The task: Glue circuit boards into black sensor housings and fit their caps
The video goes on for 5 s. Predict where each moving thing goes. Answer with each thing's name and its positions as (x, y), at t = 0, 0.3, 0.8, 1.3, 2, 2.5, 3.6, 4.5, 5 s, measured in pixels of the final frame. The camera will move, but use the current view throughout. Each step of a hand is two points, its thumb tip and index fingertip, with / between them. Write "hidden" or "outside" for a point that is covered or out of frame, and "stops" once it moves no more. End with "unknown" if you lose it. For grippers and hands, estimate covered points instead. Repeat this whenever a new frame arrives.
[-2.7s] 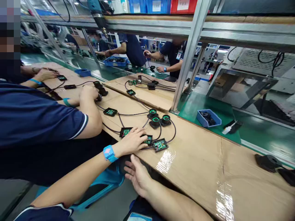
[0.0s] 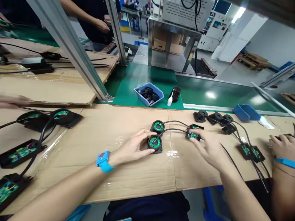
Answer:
black sensor housing with cable: (155, 144) (154, 146) (153, 154) (152, 157) stops
black sensor housing with cable: (158, 127) (157, 128) (157, 128) (153, 134) (151, 136) stops
black slotted ring cap: hidden hidden hidden hidden hidden hidden hidden (133, 131) (134, 139)
black slotted ring cap: hidden hidden hidden hidden hidden hidden (139, 83) (136, 123) (136, 124)
small white glue bottle: (170, 101) (170, 101) (170, 101) (170, 101) (170, 101) (170, 101) (180, 112) (179, 118) (176, 124)
left hand: (153, 151)/(156, 135) (154, 152)/(155, 142) (150, 161)/(153, 156) (154, 140)/(155, 124) (151, 143)/(151, 137) (140, 90)/(136, 90) (140, 87)/(138, 84) (139, 135)/(133, 132) (156, 165)/(152, 148)
right hand: (192, 140)/(191, 133) (163, 135)/(165, 135) (166, 136)/(167, 137) (161, 127)/(163, 128) (159, 131)/(160, 131) (171, 105)/(175, 102) (175, 112)/(175, 112) (174, 121)/(175, 119) (175, 122)/(172, 121)

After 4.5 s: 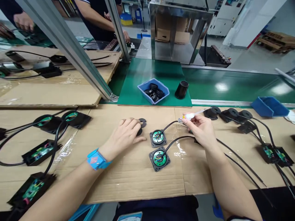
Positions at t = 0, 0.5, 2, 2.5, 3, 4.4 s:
black sensor housing with cable: (159, 159) (160, 158) (149, 164) (149, 164) (149, 164) (158, 167)
black slotted ring cap: (139, 131) (141, 138) stops
small white glue bottle: (188, 117) (184, 124) (178, 147) (177, 148) (177, 149) (175, 150)
left hand: (146, 135)/(139, 132) (164, 168)/(158, 150) (150, 169)/(151, 149) (151, 169)/(152, 149) (151, 168)/(153, 149) (156, 178)/(159, 150)
right hand: (182, 121)/(183, 117) (183, 123)/(180, 121) (165, 149)/(174, 149) (162, 153)/(175, 153) (162, 153)/(174, 153) (161, 155)/(173, 154)

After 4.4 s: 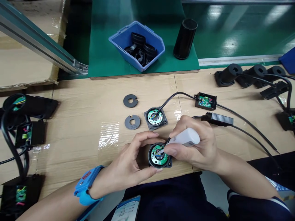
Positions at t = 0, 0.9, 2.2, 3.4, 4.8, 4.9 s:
black sensor housing with cable: (155, 118) (155, 118) (146, 134) (147, 135) (158, 132) (159, 132)
small white glue bottle: (184, 139) (202, 118) (188, 118) (187, 122) (185, 115) (186, 114)
left hand: (158, 167)/(158, 136) (154, 160)/(146, 123) (152, 138)/(153, 118) (153, 140)/(155, 119) (160, 143)/(162, 121) (159, 143)/(162, 121)
right hand: (161, 152)/(181, 144) (192, 112)/(194, 122) (165, 121)/(184, 124) (162, 127)/(183, 127) (165, 118)/(179, 120) (166, 116)/(179, 119)

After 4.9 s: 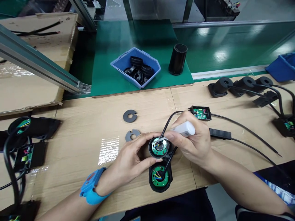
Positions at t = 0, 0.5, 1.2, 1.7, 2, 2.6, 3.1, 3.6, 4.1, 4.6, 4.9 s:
black slotted ring cap: (133, 136) (133, 136) (126, 142) (156, 179) (153, 178) (160, 187) (161, 178) (163, 181) (159, 178) stops
small white glue bottle: (182, 131) (202, 90) (166, 73) stops
left hand: (159, 159)/(161, 136) (125, 141)/(121, 126) (128, 144)/(134, 134) (157, 204)/(163, 158) (157, 192)/(156, 153) (165, 201)/(167, 172) (165, 190)/(171, 169) (167, 195)/(167, 167) (155, 178)/(161, 160) (158, 179)/(165, 169) (156, 179)/(165, 169)
right hand: (163, 135)/(176, 136) (196, 88)/(194, 82) (166, 79)/(179, 64) (171, 158)/(174, 153) (178, 171)/(185, 166) (182, 173)/(188, 172) (183, 186)/(186, 178) (172, 193)/(169, 182) (171, 192)/(170, 184) (174, 200)/(170, 185) (174, 202)/(168, 184)

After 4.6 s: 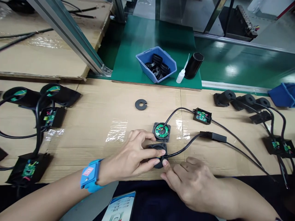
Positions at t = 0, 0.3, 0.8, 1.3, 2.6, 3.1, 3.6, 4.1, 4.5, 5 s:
black slotted ring cap: (141, 104) (141, 104) (141, 104) (141, 104) (141, 105) (164, 126) (164, 128) (161, 131) (162, 135) (164, 135)
left hand: (156, 159)/(163, 153) (155, 158)/(164, 152) (156, 157)/(162, 153) (157, 158)/(164, 153) (145, 108)/(144, 99) (164, 136)/(168, 120) (166, 136)/(167, 122) (164, 141)/(166, 125) (158, 131)/(167, 129) (159, 133)/(167, 129)
right hand: (166, 178)/(165, 166) (166, 178)/(164, 164) (179, 124)/(174, 116) (172, 132)/(181, 132) (175, 134)/(178, 138) (176, 135)/(179, 136) (177, 137)/(178, 137) (168, 153)/(166, 138) (179, 147)/(170, 138) (181, 145)/(171, 136)

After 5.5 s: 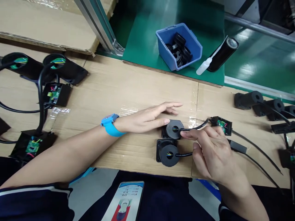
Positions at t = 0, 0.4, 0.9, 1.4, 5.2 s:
left hand: (170, 121)/(184, 105) (173, 129)/(182, 111) (174, 142)/(182, 113) (173, 128)/(182, 113) (172, 130)/(180, 126)
right hand: (196, 145)/(186, 135) (195, 146)/(185, 135) (193, 152)/(183, 135) (192, 153)/(182, 134) unknown

